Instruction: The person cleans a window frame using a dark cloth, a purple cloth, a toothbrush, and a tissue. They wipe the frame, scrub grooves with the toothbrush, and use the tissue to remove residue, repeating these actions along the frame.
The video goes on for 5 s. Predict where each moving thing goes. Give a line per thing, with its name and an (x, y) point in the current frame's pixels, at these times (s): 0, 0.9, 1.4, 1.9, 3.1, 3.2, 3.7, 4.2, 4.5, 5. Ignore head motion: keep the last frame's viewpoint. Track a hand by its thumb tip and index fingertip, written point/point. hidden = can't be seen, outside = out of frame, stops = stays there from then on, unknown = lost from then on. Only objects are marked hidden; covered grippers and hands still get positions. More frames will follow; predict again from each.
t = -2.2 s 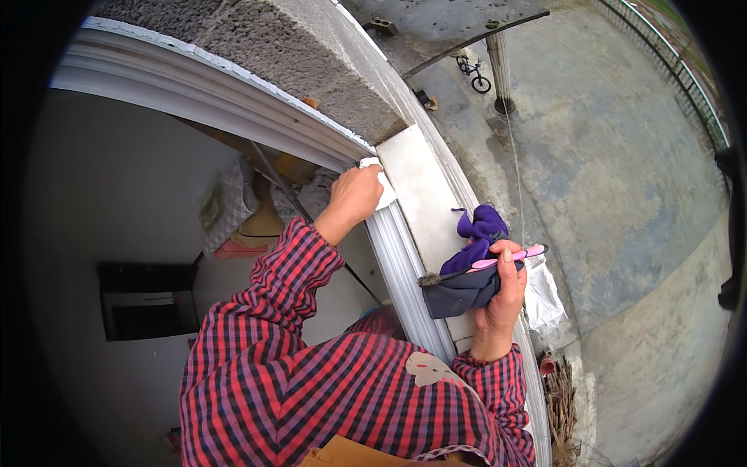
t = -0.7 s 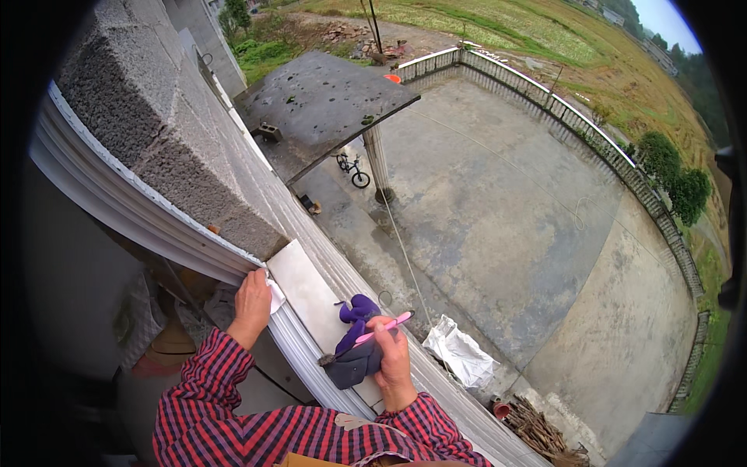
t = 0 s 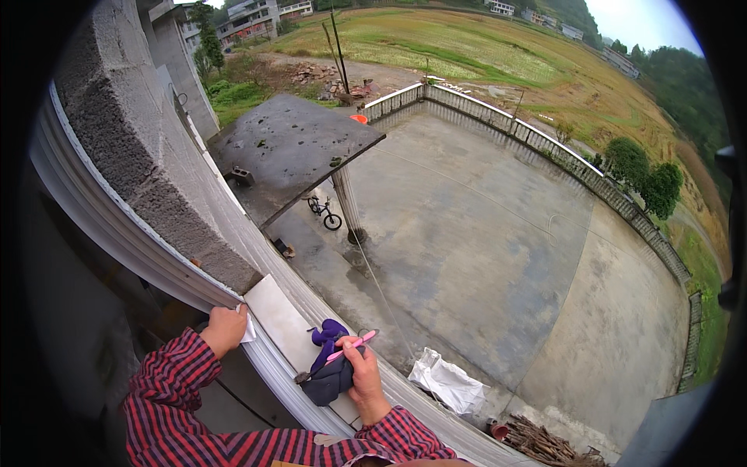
white tissue: (249, 328) (242, 327) (247, 329) (244, 328) (249, 324) (248, 324) (239, 321) (239, 315) stops
left hand: (236, 330)/(236, 315) (233, 331)/(241, 306) (239, 325)/(240, 310) (234, 322)/(236, 309) (255, 330)/(254, 325) (258, 332)/(257, 330) (236, 320)/(236, 311) (236, 325)/(237, 313) (230, 336)/(233, 317) (234, 326)/(238, 311)

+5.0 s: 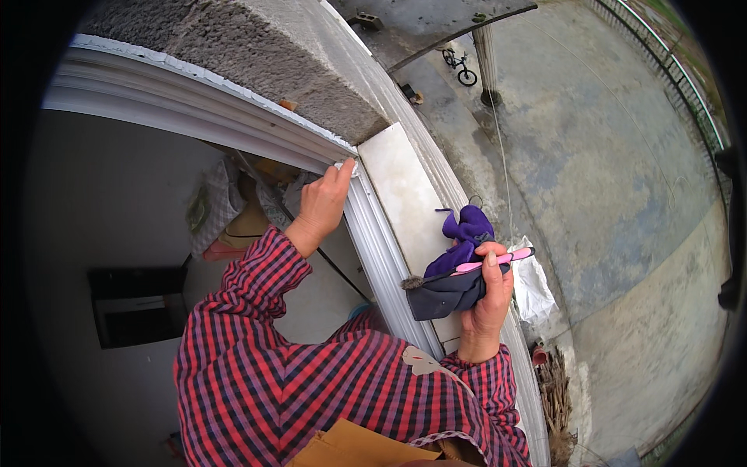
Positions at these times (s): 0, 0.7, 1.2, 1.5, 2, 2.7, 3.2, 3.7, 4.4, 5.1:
white tissue: (347, 169) (338, 171) (338, 170) (322, 183) (322, 183) (322, 183) (322, 183) (330, 180) stops
pink and black toothbrush: (470, 266) (470, 266) (466, 266) (439, 267) (472, 274) (531, 289) (451, 161) (433, 185) (411, 176) (399, 179)
bunched dark and purple cloths: (451, 271) (452, 273) (442, 277) (403, 289) (413, 291) (447, 282) (443, 316) (404, 332) stops
left hand: (341, 184)/(349, 166) (331, 202)/(343, 162) (337, 196)/(347, 159) (392, 238)/(389, 203) (448, 273)/(455, 245) (472, 290)/(481, 251) (466, 323)/(487, 280) (386, 199)/(370, 173) (387, 196)/(373, 173) (384, 198)/(377, 180)
right hand: (491, 254)/(481, 248) (490, 254)/(480, 248) (480, 254)/(470, 253) (438, 253)/(433, 259) (466, 268)/(458, 260) (584, 288)/(554, 273) (463, 162)/(457, 161) (448, 203)/(442, 193) (439, 190)/(416, 171) (424, 200)/(400, 175)

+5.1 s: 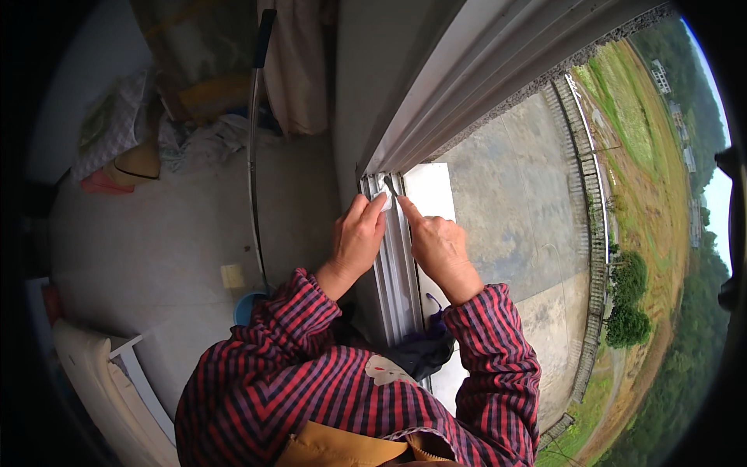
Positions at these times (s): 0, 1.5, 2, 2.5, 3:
white tissue: (384, 196) (384, 203) (389, 213) (390, 220) (394, 237)
pink and black toothbrush: (402, 202) (391, 211) (407, 209) (398, 216) (397, 239)
left hand: (380, 214)/(385, 197) (372, 233)/(378, 211) (372, 238)/(380, 217) (369, 240)/(378, 225) (370, 245)/(377, 235)
right hand: (419, 230)/(404, 199) (409, 246)/(397, 209) (417, 218)/(404, 205) (422, 231)/(397, 209) (423, 244)/(396, 233)

